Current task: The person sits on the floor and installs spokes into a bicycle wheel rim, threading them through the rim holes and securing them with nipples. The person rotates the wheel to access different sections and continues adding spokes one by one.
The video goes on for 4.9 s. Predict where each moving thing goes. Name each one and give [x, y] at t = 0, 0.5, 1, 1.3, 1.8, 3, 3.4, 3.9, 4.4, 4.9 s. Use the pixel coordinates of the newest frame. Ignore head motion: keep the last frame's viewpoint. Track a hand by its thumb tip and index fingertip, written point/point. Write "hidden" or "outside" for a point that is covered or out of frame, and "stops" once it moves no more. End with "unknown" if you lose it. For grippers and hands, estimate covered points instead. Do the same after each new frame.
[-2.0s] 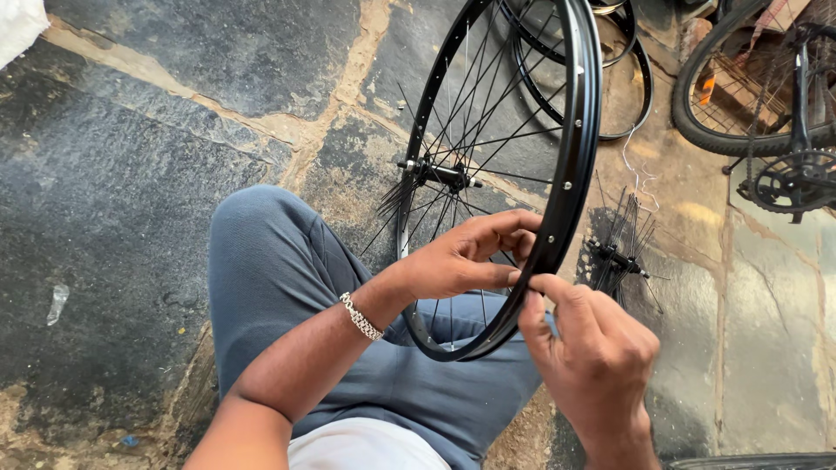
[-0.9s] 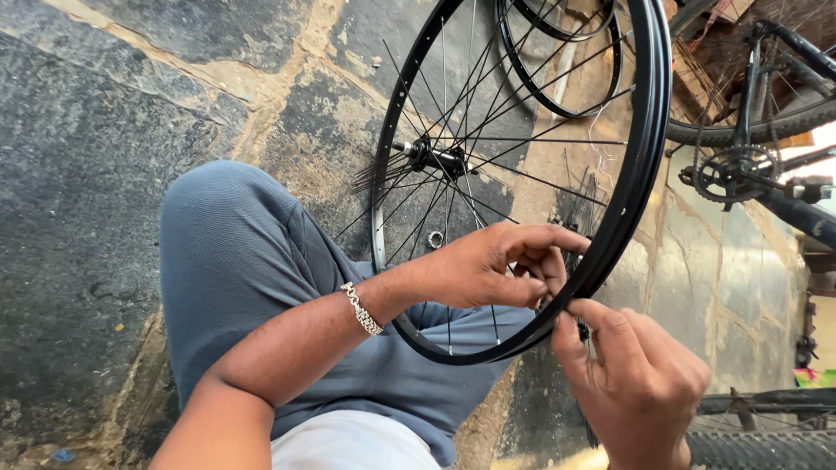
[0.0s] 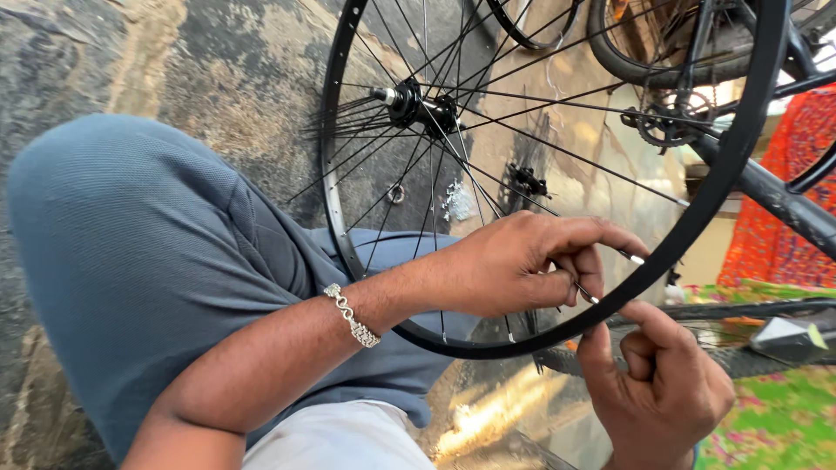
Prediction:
black spoked bicycle wheel: [522, 117] [521, 131] [513, 138] [518, 135] [524, 131] [538, 132] [521, 140] [556, 171] [536, 154] [545, 171]
small silver spoke nipple: [593, 300] [602, 318] [607, 318] [611, 317] [612, 313] hidden hidden hidden hidden hidden
left hand: [566, 293]/[643, 248] [574, 303]/[651, 267] [572, 301]/[651, 264] [576, 298]/[654, 261] [580, 300]/[648, 215] [661, 265]/[634, 280] [631, 279]/[642, 263] [570, 297]/[573, 256] [534, 301]/[522, 273] [546, 291]/[536, 277]
right hand: [604, 315]/[633, 306] [615, 325]/[637, 325] [614, 322]/[647, 322] [616, 320]/[652, 321] [619, 318]/[656, 318] [677, 318]/[696, 311] [419, 414]/[406, 408] [486, 320]/[483, 301] [529, 302]/[519, 298] [560, 291]/[550, 278]

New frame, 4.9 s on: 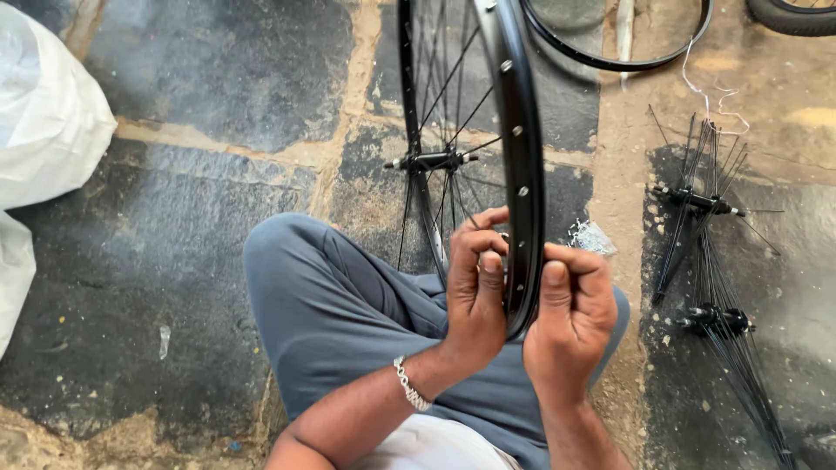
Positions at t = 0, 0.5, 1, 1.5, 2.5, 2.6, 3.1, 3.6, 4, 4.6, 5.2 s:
black spoked bicycle wheel: [464, 150] [464, 158] [464, 154] [466, 151] [458, 137] [459, 138] [460, 143] [461, 146] [467, 142] [470, 134] [458, 149]
small silver spoke nipple: hidden [555, 271] [544, 270] [532, 266] hidden hidden hidden hidden hidden hidden hidden
left hand: [494, 254]/[508, 251] [500, 254]/[521, 256] [512, 249]/[527, 254] [522, 243]/[539, 247] [552, 235]/[567, 236] [549, 237]/[565, 236] [547, 231]/[558, 242] [535, 235]/[557, 235] [549, 232]/[566, 239] [555, 238]/[569, 226] [532, 233]/[550, 242]
right hand: [557, 266]/[549, 257] [564, 277]/[566, 259] [548, 275]/[563, 266] [533, 276]/[551, 258] [568, 256]/[570, 244] [564, 252]/[569, 245] [554, 260]/[595, 229] [555, 267]/[569, 254] [555, 271]/[576, 258] [569, 269]/[593, 257] [548, 285]/[559, 262]

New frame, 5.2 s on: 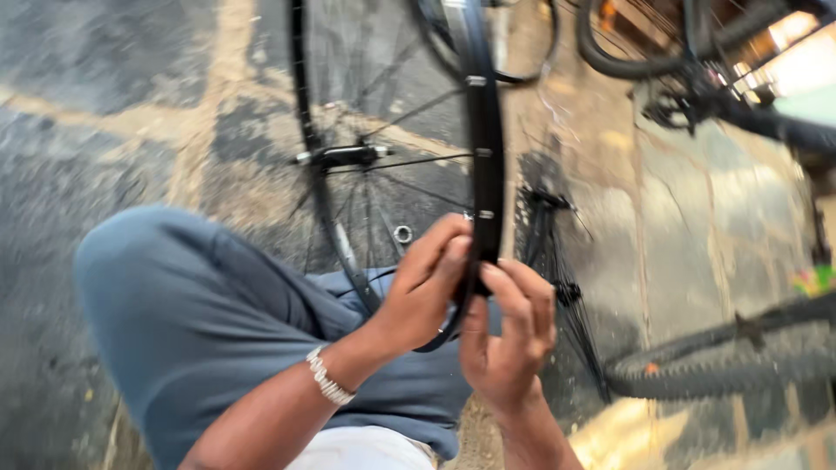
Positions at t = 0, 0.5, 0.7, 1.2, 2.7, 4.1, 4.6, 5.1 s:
black spoked bicycle wheel: [392, 150] [393, 142] [391, 143] [406, 146] [419, 127] [385, 126] [386, 122] [368, 114]
left hand: [467, 241]/[479, 248] [445, 242]/[459, 257] [436, 237]/[451, 257] [479, 224]/[488, 254] [500, 212]/[505, 222] [488, 167]/[492, 143] [521, 165]/[524, 145] [511, 162]/[511, 145]
right hand: [481, 291]/[494, 270] [462, 299]/[473, 269] [462, 300]/[471, 270] [479, 293]/[490, 267] [502, 279]/[542, 255] [537, 201]/[568, 170] [539, 210]/[574, 170] [538, 159]/[540, 140]

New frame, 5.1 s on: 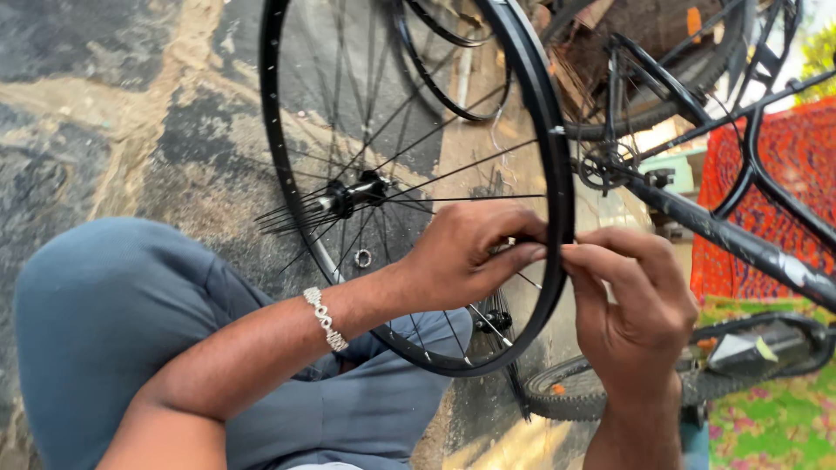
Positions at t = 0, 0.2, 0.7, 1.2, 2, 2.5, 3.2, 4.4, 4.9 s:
black spoked bicycle wheel: [408, 176] [404, 170] [408, 172] [414, 164] [405, 152] [408, 149] [406, 147] [410, 167] [422, 177]
left hand: [545, 252]/[545, 237] [535, 257]/[537, 241] [519, 250]/[525, 227] [507, 232]/[507, 219] [502, 230]/[500, 217] [500, 224]/[497, 212] [500, 222]/[497, 211] [495, 235]/[513, 222] [517, 244]/[541, 228]
right hand: [565, 253]/[577, 242] [555, 261]/[572, 246] [552, 266]/[555, 241] [494, 211]/[500, 196] [472, 208]/[477, 197] [463, 204]/[467, 194] [463, 199]/[467, 188] [535, 252]/[540, 231] unknown

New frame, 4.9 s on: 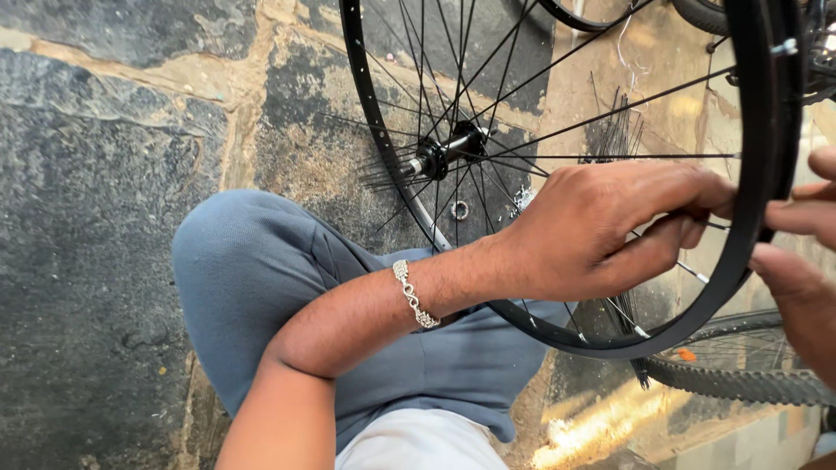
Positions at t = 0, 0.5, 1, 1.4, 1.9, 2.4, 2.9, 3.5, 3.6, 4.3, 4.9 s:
black spoked bicycle wheel: [542, 137] [548, 136] [549, 135] [517, 128] [583, 134] [542, 155] [549, 162] [568, 161] [562, 154] [509, 135] [535, 136]
left hand: [680, 224]/[725, 202] [701, 226]/[733, 216] [689, 227]/[728, 216] [687, 230]/[693, 200] [630, 189]/[637, 177] [592, 170]/[602, 164] [613, 182]/[615, 167] [651, 175]/[642, 167] [652, 147]/[626, 164] [452, 217]/[447, 207] [451, 205]/[466, 178]

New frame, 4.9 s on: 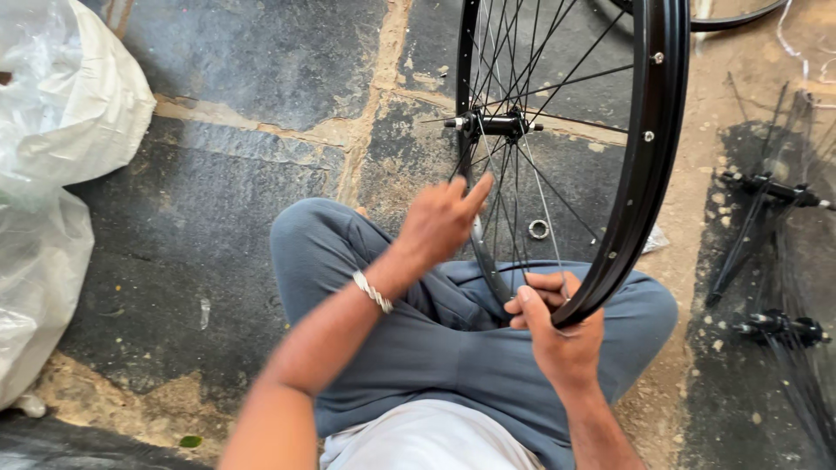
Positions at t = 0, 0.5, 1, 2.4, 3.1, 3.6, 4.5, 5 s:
black spoked bicycle wheel: [555, 128] [554, 127] [541, 127] [540, 121] [569, 123] [510, 138] [494, 126] [499, 135]
left hand: [479, 200]/[488, 174] [475, 144]/[463, 151] [477, 146]/[471, 142] [465, 186]/[455, 183] [585, 203]/[599, 201] [452, 230]/[474, 225] [464, 242]/[493, 245] [472, 235]/[486, 244]
right hand: [527, 292]/[529, 284] [522, 292]/[522, 284] [518, 291]/[519, 282] [536, 280]/[538, 272] [520, 284]/[522, 276] [488, 348]/[504, 301] [611, 231]/[609, 221] [609, 238]/[608, 228]

